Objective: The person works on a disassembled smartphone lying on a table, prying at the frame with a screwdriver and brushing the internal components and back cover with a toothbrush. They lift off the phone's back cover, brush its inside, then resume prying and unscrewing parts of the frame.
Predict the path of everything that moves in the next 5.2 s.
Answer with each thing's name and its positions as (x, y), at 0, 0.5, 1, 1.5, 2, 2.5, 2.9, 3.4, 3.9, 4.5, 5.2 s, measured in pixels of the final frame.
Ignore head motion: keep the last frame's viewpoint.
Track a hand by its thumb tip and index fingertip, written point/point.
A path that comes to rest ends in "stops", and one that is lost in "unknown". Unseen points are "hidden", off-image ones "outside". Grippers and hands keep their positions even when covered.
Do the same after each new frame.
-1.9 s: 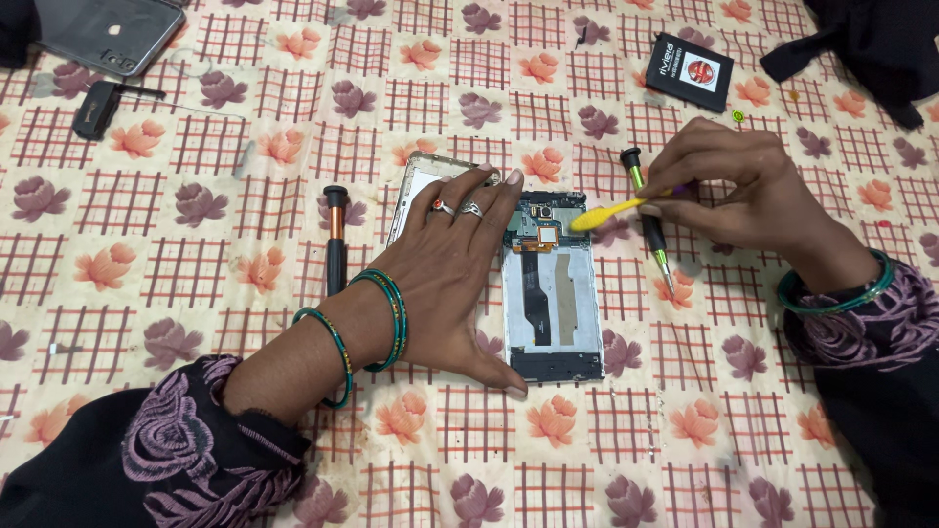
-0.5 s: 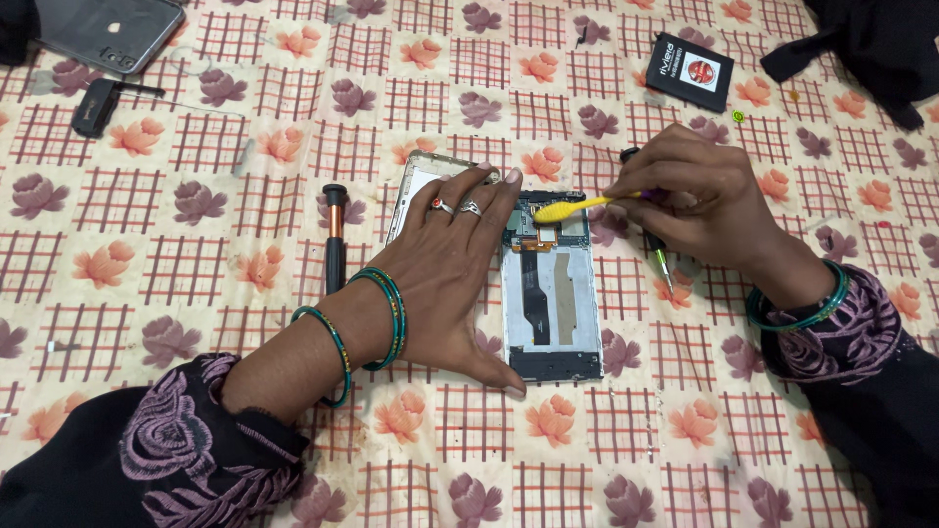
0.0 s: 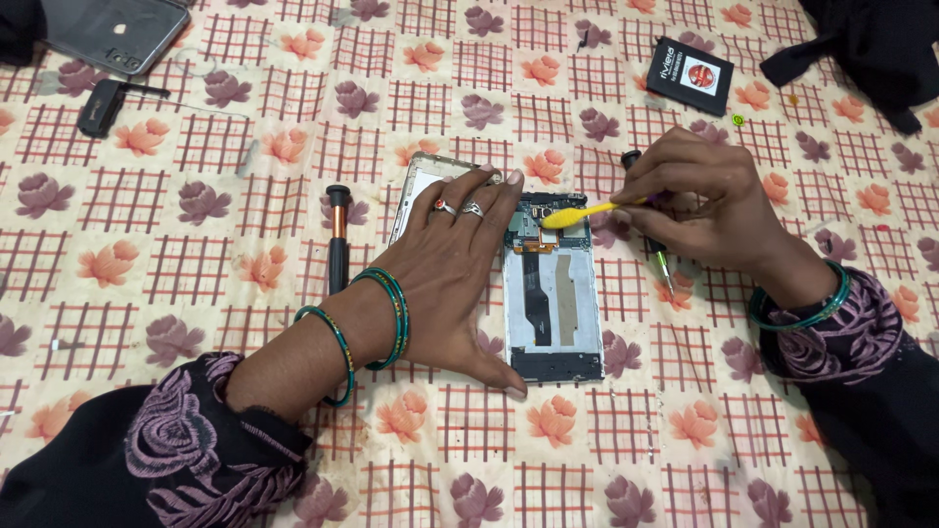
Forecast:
yellow and purple toothbrush: (646, 199) (634, 186) (624, 190) (621, 197) (620, 187) (616, 184) (649, 168) (620, 203) (627, 225) (634, 200) (663, 223)
left hand: (515, 395)/(503, 181) (514, 394)/(502, 180) (514, 394)/(501, 183) (516, 392)/(493, 178) (509, 399)/(489, 179) (512, 398)/(488, 169) (516, 399)/(489, 171) (517, 398)/(492, 170) (518, 401)/(492, 177) stops
right hand: (619, 217)/(623, 204) (613, 200)/(609, 183) (608, 210)/(597, 190) (608, 218)/(593, 201) (608, 201)/(587, 184) (607, 206)/(578, 183) (636, 182)/(618, 166) (599, 226)/(579, 211) (619, 235)/(598, 222) (635, 215)/(614, 205) (667, 244)/(646, 235)

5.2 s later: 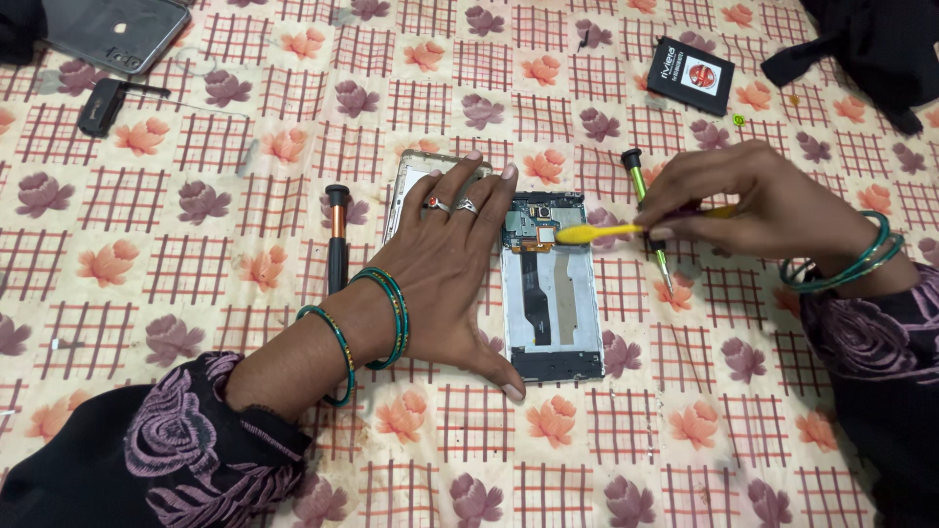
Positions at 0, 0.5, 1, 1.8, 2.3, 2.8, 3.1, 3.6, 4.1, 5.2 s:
yellow and purple toothbrush: (663, 223) (639, 293) (643, 306) (683, 352) (692, 361) (608, 307) (611, 225) (668, 293) (659, 240) (663, 185)
left hand: (514, 401)/(499, 178) (514, 397)/(519, 203) (512, 400)/(502, 192) (511, 400)/(505, 193) (510, 400)/(506, 194) (508, 402)/(498, 181) (508, 401)/(496, 178) (511, 397)/(510, 182) (507, 398)/(501, 184) (505, 400)/(497, 184)
right hand: (667, 244)/(646, 235) (644, 304)/(621, 299) (649, 319)/(624, 312) (683, 382)/(663, 378) (686, 385)/(682, 380) (612, 315)/(596, 308) (602, 240)/(586, 238) (674, 302)/(652, 299) (669, 253)/(651, 243) (659, 197)/(639, 188)

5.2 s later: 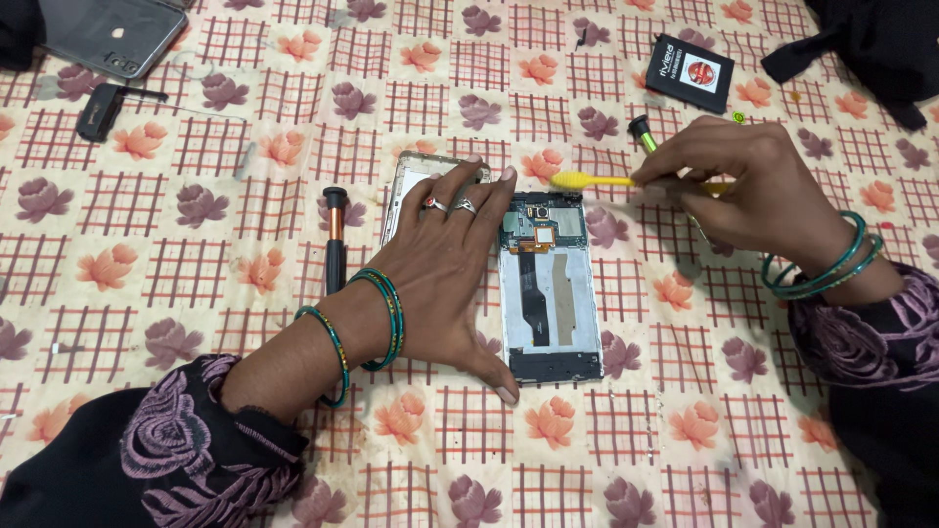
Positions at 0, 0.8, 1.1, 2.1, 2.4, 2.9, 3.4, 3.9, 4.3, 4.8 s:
yellow and purple toothbrush: (663, 183) (614, 183) (648, 178) (670, 311) (646, 286) (649, 388) (689, 419) (644, 189) (651, 279) (650, 373)
left hand: (506, 400)/(496, 184) (507, 399)/(486, 172) (510, 397)/(489, 177) (510, 390)/(493, 177) (512, 388)/(495, 176) (510, 385)/(491, 171) (506, 381)/(487, 171) (516, 379)/(488, 162) (517, 381)/(510, 176) (533, 299)/(512, 185)
right hand: (659, 195)/(640, 186) (601, 199)/(583, 177) (635, 186)/(619, 174) (667, 296)/(659, 274) (643, 261)/(638, 244) (657, 375)/(645, 353) (678, 450)/(677, 423) (582, 213)/(560, 183) (598, 303)/(574, 260) (639, 394)/(598, 354)

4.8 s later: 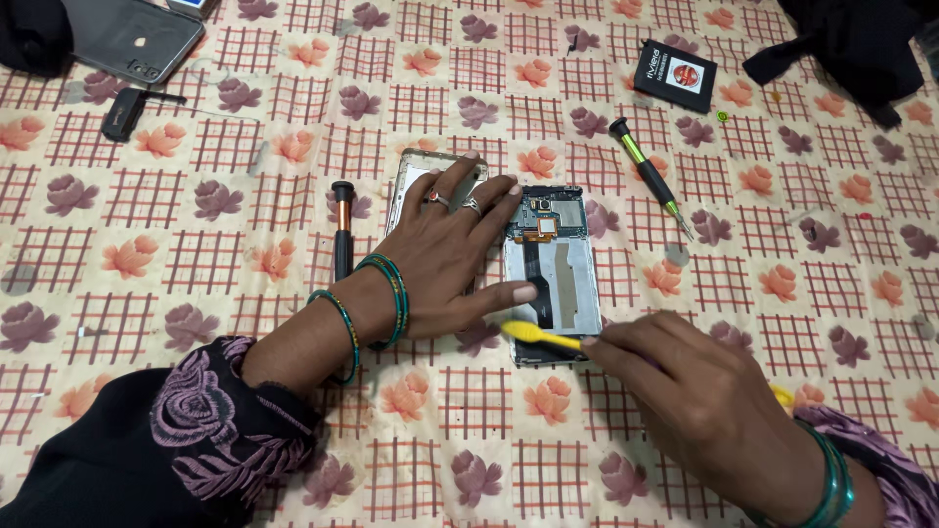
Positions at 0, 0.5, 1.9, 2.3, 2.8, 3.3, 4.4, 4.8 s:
yellow and purple toothbrush: (646, 364) (645, 354) (679, 310) (686, 244) (627, 244) (634, 194) (641, 184) (652, 203)
left hand: (531, 295)/(510, 186) (520, 310)/(503, 188) (514, 299)/(508, 190) (513, 301)/(510, 193) (500, 288)/(507, 183) (504, 286)/(491, 176) (501, 288)/(491, 170) (501, 289)/(497, 171)
right hand: (635, 384)/(595, 345) (658, 391)/(620, 365) (683, 322)/(652, 302) (668, 257)/(650, 247) (630, 266)/(596, 245) (628, 208)/(601, 190) (638, 197)/(613, 179) (644, 207)/(626, 199)

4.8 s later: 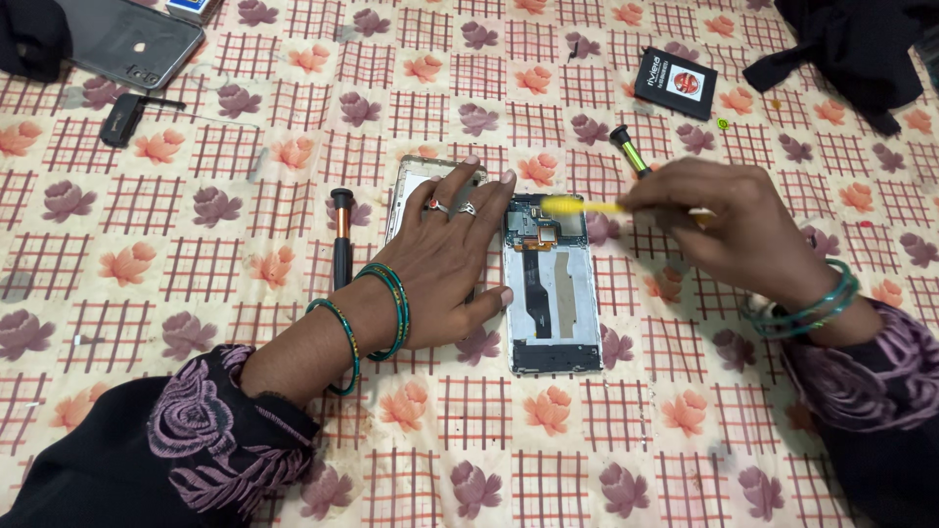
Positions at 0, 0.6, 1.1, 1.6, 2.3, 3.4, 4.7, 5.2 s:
yellow and purple toothbrush: (653, 210) (678, 217) (617, 175) (714, 225) (691, 298) stops
green and black screwdriver: (640, 166) (640, 166) (640, 166) (640, 166) (647, 184) (661, 139) (636, 139) (622, 141)
left hand: (501, 295)/(497, 177) (501, 294)/(496, 181) (503, 296)/(533, 234) (505, 295)/(529, 228) (519, 309)/(503, 198) (506, 378)/(500, 194) (496, 378)/(488, 195) (501, 379)/(489, 196)
right hand: (645, 213)/(626, 206) (677, 222)/(653, 207) (592, 180)/(576, 165) (707, 230)/(692, 218) (649, 210)/(656, 190) (617, 185)/(705, 86) (587, 172)/(610, 91) (582, 170)/(598, 90)

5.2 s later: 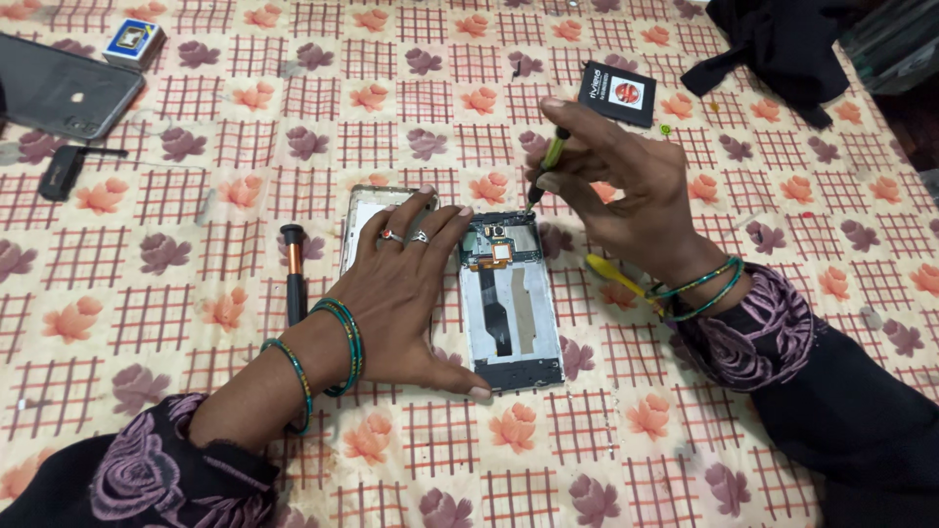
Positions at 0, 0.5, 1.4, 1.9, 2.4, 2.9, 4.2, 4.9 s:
green and black screwdriver: (547, 164) (560, 159) (554, 164) (559, 166) (563, 159) (554, 162) (593, 203) (614, 320)
right hand: (540, 182)/(544, 106) (550, 173)/(586, 104) (554, 178)/(563, 104) (545, 181)/(565, 93) (560, 177)/(590, 99) (545, 178)/(568, 104) (588, 224)/(571, 213) (618, 325)/(621, 273)

